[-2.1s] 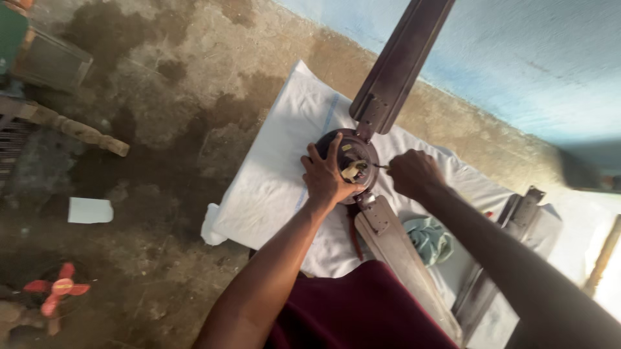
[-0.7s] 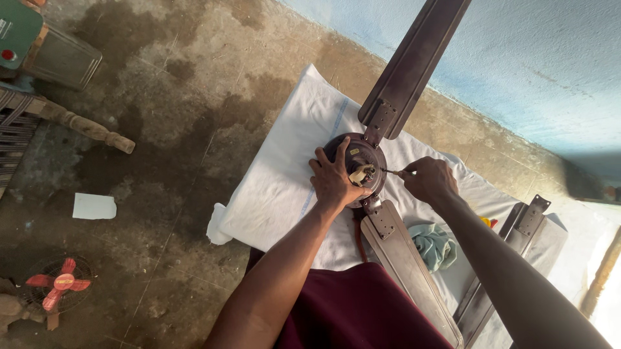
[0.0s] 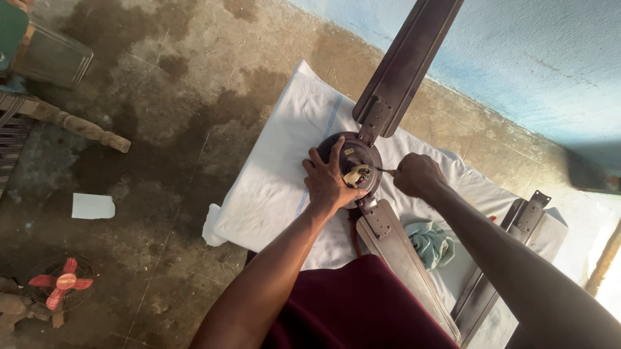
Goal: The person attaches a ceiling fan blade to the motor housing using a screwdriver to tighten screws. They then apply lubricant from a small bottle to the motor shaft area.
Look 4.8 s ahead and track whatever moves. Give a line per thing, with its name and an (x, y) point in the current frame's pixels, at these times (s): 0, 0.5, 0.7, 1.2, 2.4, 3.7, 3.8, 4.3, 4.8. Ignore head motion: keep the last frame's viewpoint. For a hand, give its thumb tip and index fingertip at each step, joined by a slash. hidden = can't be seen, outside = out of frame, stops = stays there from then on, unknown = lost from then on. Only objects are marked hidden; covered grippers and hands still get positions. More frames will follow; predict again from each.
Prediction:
left hand: (363, 193)/(339, 136) (363, 191)/(340, 135) (364, 193)/(341, 136) (364, 194)/(341, 137) (362, 194)/(339, 138) (344, 177)/(325, 136) (342, 176)/(325, 138) (342, 172)/(321, 133) (339, 172)/(318, 132)
right hand: (396, 174)/(403, 183) (396, 179)/(402, 176) (400, 168)/(414, 181) (403, 176)/(408, 178) (400, 174)/(398, 170) (400, 173)/(401, 168) (403, 172)/(401, 162) (397, 167)/(408, 171) (389, 172)/(407, 154)

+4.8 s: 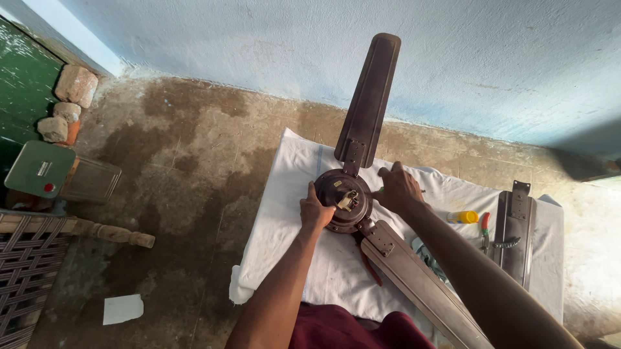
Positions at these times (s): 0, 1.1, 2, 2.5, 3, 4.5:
green-handled screwdriver: (386, 191) (383, 182) (375, 180) (372, 182) (371, 183) (372, 187)
right hand: (371, 194)/(382, 176) (370, 195)/(378, 192) (366, 193)/(375, 192) (368, 193)/(372, 192) stops

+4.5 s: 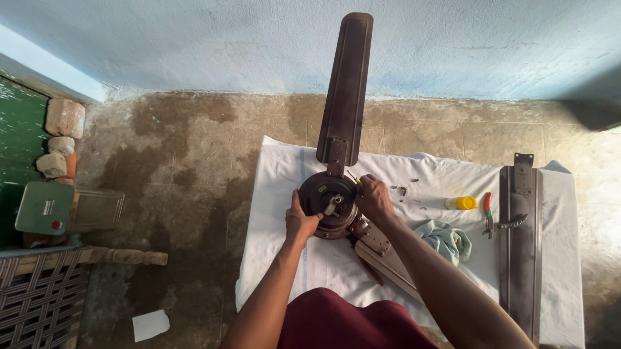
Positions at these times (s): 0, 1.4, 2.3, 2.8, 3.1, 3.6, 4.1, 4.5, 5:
brown ceiling fan with two blades: (329, 204) (329, 204) (329, 207) (332, 202) (333, 210) (331, 217) (327, 209) (331, 208) (328, 201)
green-handled screwdriver: (360, 183) (438, 170) (425, 198) stops
left hand: (322, 215)/(294, 189) (320, 216)/(294, 190) (311, 211)/(299, 193) (324, 184)/(315, 183) (320, 193)/(316, 194) (314, 196)/(316, 198) (309, 207)/(304, 195) (317, 211)/(312, 200) (313, 212)/(312, 210)
right hand: (359, 190)/(363, 188) (429, 174)/(432, 177) (377, 253)/(396, 221) (377, 272)/(397, 223) (394, 272)/(405, 218) (422, 245)/(400, 185) (383, 205)/(410, 180) (362, 184)/(357, 196) (354, 169)/(354, 186)

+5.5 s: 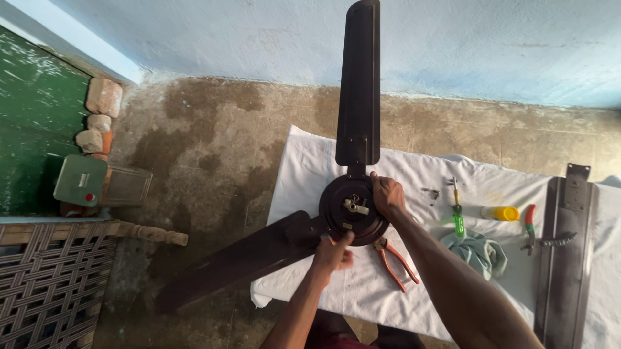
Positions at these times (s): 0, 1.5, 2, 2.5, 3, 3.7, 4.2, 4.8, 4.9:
brown ceiling fan with two blades: (353, 209) (350, 206) (355, 216) (355, 216) (355, 216) (365, 200) (360, 196) (356, 197) (355, 198)
single brown fan blade: (565, 266) (579, 272) (576, 285) (573, 291) (610, 308) (560, 295) (516, 276) (483, 270) (481, 271)
cutter with red and black handles: (536, 238) (536, 238) (536, 238) (521, 242) (516, 241) (525, 242) stops
left hand: (351, 236)/(349, 245) (357, 233)/(322, 187) (437, 257)/(424, 222) (503, 291)/(517, 255) (498, 284)/(506, 246) (402, 234)/(399, 221) (381, 225)/(347, 173) (369, 231)/(357, 177) (368, 232)/(359, 179)
right hand: (374, 171)/(374, 188) (528, 259)/(575, 255) (514, 276)/(569, 258) (518, 283)/(576, 263) (562, 305)/(620, 284) (533, 316)/(553, 260) (506, 303)/(491, 242) (481, 296)/(471, 242) (481, 297)/(471, 243)

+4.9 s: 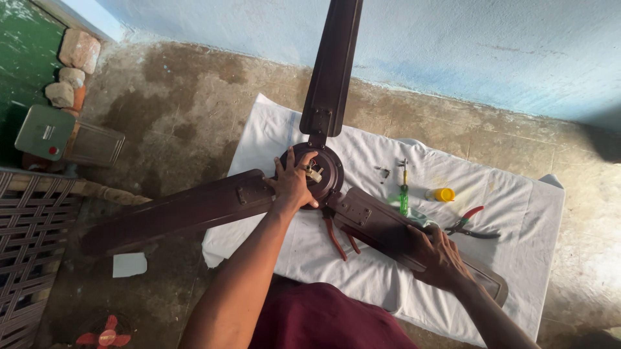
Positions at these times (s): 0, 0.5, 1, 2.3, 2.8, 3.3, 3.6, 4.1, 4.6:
brown ceiling fan with two blades: (311, 173) (312, 174) (311, 174) (309, 175) (308, 174) (309, 175) (308, 176) (307, 177) (299, 175)
single brown fan blade: (415, 247) (414, 245) (413, 246) (404, 251) (405, 247) (412, 248) (411, 250) (411, 256) (402, 254)
small metal screw: (384, 174) (384, 174) (383, 175) (328, 194) hidden hidden hidden hidden (332, 197)
left hand: (318, 204)/(315, 154) (330, 203)/(313, 154) (329, 204)/(313, 155) (330, 206)/(312, 155) (330, 204)/(312, 155) (328, 204)/(311, 156) (326, 205)/(310, 156) (326, 205)/(300, 152) (340, 206)/(323, 190)
right hand: (413, 271)/(409, 222) (410, 271)/(410, 221) (382, 179)/(390, 176) (338, 196)/(337, 189) (337, 224)/(338, 189) (337, 232)/(333, 192) (342, 235)/(337, 192) (341, 230)/(339, 187) (342, 231)/(343, 187)

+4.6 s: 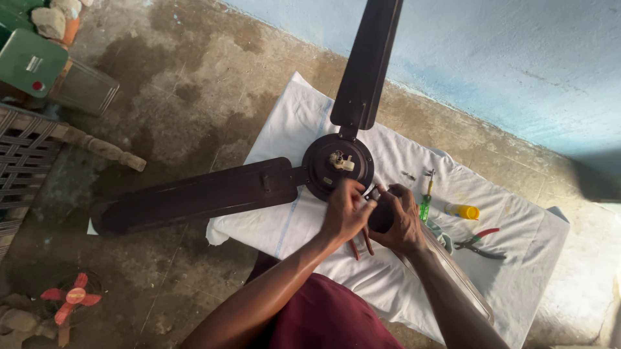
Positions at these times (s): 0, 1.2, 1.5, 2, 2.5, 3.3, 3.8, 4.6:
single brown fan blade: (429, 264) (415, 258) (414, 262) (417, 262) (421, 265) stops
left hand: (373, 205)/(355, 184) (374, 203)/(374, 203) stops
right hand: (367, 230)/(381, 187) (377, 185)/(380, 181) (377, 186)/(377, 183) (381, 187)/(378, 182) (378, 184)/(386, 187) (377, 188)/(390, 196) stops

